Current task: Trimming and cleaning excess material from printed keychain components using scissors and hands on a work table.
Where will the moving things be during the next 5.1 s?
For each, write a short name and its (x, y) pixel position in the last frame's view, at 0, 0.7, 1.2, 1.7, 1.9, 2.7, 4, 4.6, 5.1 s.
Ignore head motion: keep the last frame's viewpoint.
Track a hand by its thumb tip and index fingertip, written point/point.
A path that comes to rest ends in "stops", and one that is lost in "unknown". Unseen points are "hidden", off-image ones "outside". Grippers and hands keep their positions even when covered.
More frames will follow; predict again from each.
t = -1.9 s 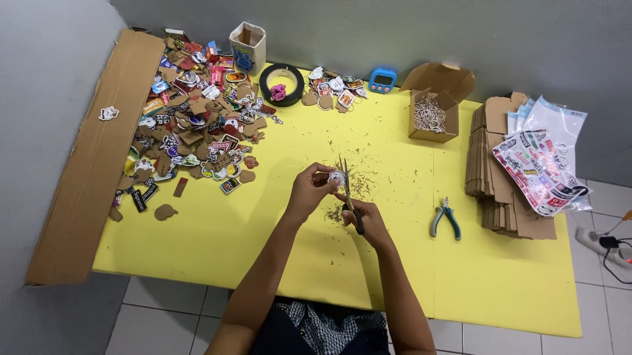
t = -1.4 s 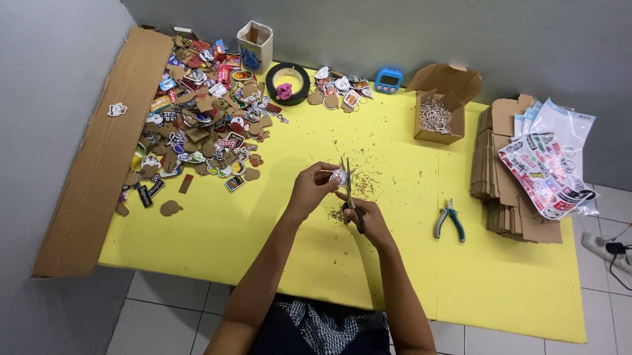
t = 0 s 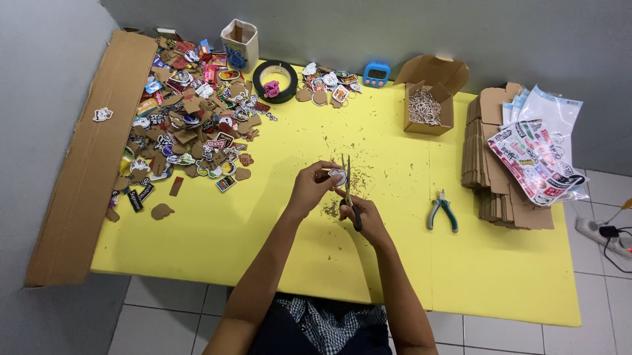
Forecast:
black-handled scissors: (349, 193) (351, 191) (395, 183) (389, 183) stops
white printed keychain cutout: (338, 177) (335, 174) (330, 179) (334, 176) (337, 180) (342, 189) stops
left hand: (342, 177)/(341, 166) (338, 175)/(333, 165) (329, 180)/(325, 173) (330, 179)/(325, 177) (332, 184)/(329, 181) (338, 191)/(341, 183) stops
right hand: (337, 205)/(337, 213) (339, 205)/(338, 197) (392, 202)/(412, 177) (387, 206)/(398, 188) (380, 195)/(386, 180) (352, 183)/(355, 179) (350, 185)/(352, 186) stops

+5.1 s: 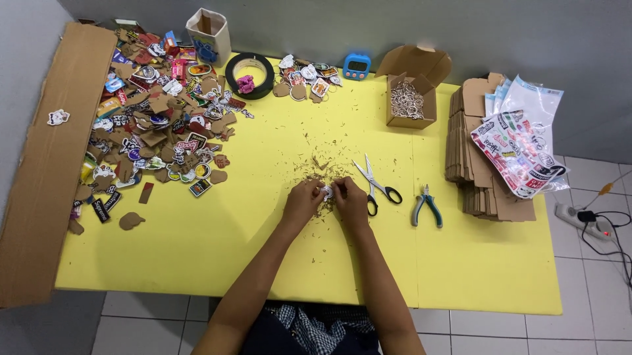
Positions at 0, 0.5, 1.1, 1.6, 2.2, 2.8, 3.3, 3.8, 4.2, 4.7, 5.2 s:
right hand: (333, 184)/(335, 184) (331, 188)/(334, 188) (326, 192)/(329, 196) (320, 194)/(322, 198) (320, 192)/(322, 194) (327, 186)/(327, 186) (323, 188)/(324, 190) stops

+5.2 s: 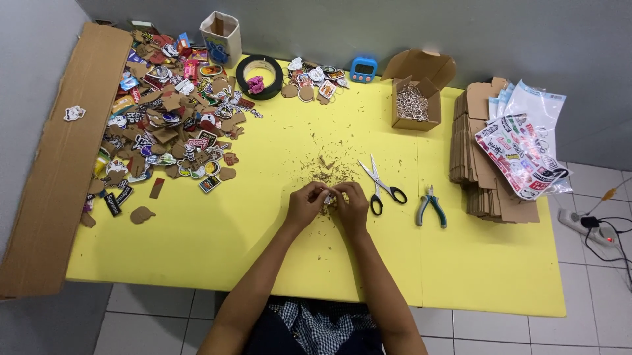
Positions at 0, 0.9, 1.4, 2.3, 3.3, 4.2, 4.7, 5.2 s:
right hand: (333, 186)/(334, 189) (347, 181)/(347, 176) (343, 185)/(344, 184) (339, 185)/(343, 186) (343, 187)/(345, 180) (407, 112)/(409, 104) (421, 94)/(419, 90) (429, 90)/(426, 86)

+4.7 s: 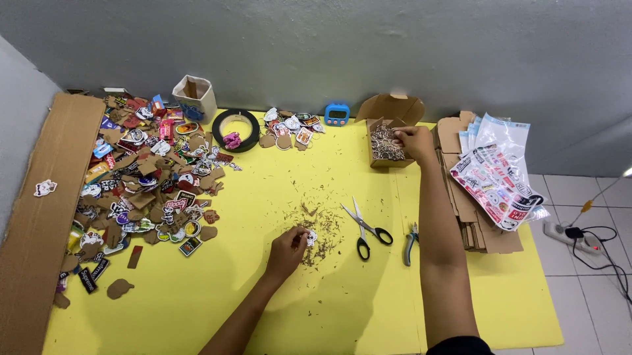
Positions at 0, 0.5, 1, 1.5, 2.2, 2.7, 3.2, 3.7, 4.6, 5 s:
teal-handled pliers: (412, 241) (412, 241) (412, 241) (412, 241) (412, 241) (412, 241) (412, 241) (412, 241) (357, 238) (340, 239)
small metal keychain fitting: (396, 133) (397, 135) (399, 140) (377, 150) (338, 199) (326, 209) (327, 220) (320, 228) (317, 232) (317, 233)
left hand: (305, 236)/(308, 235) (304, 236)/(308, 235) (305, 235)/(307, 235) (311, 229)/(313, 227) (339, 207)/(331, 202) (331, 214)/(323, 211) (328, 225)/(320, 219) (321, 232)/(314, 222) (318, 235)/(315, 225) (317, 237)/(315, 227)
right hand: (394, 136)/(391, 131) (400, 133)/(397, 129) (396, 140)/(395, 134) (379, 150)/(375, 147) (344, 201)/(338, 201) (336, 214)/(331, 211) (335, 225)/(329, 219) (353, 236)/(357, 220) (354, 245)/(356, 238) (341, 241)/(346, 235)

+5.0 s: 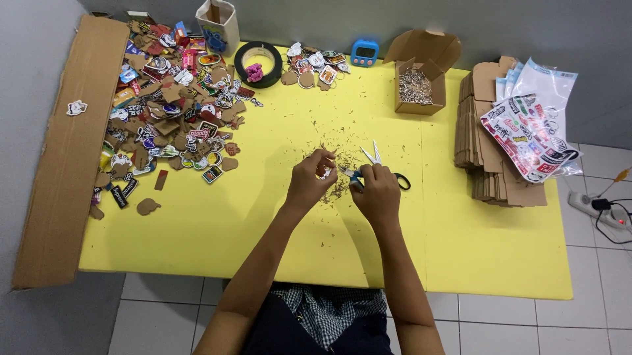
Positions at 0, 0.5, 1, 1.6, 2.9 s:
teal-handled pliers: (357, 178) (354, 179) (354, 179) (355, 179) (370, 179)
small metal keychain fitting: (335, 167) (334, 170) (334, 171) (339, 171) (355, 169)
left hand: (334, 171)/(333, 161) (333, 173)/(331, 163) (333, 175)/(328, 164) (336, 170)/(338, 172) (324, 180)/(320, 168)

